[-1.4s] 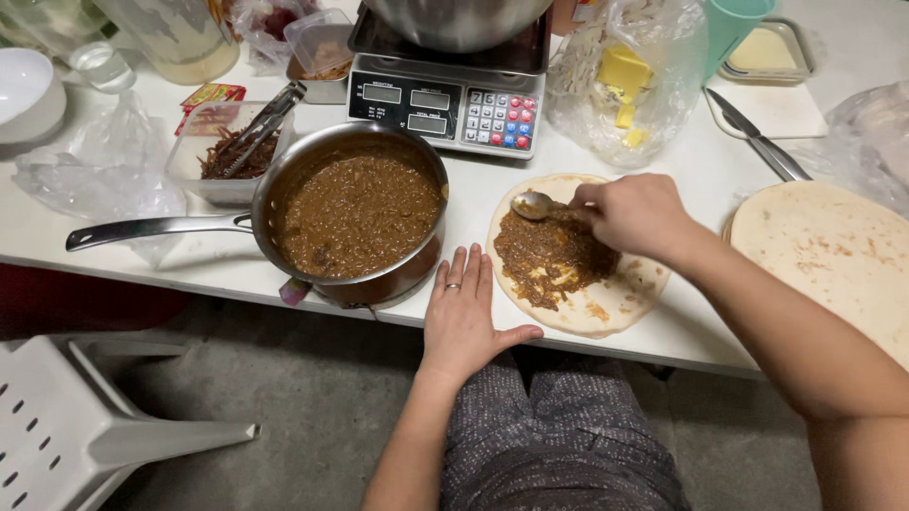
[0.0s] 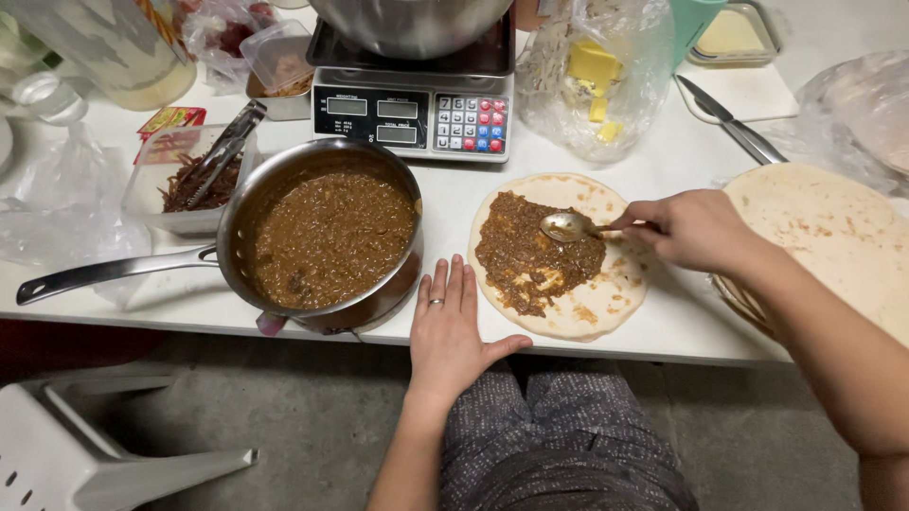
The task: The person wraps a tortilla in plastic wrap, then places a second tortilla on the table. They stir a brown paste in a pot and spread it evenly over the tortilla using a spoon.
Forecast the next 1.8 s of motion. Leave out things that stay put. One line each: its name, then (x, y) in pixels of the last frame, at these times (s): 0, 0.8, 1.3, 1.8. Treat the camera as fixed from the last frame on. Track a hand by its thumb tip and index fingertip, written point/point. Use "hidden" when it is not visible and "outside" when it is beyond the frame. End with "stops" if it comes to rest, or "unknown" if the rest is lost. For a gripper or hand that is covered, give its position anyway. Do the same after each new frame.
metal spoon: (587, 229) (568, 199) (556, 202) (557, 189)
right hand: (625, 237)/(618, 230) (600, 205)/(599, 206) (587, 214)/(583, 207) (589, 191)/(585, 190)

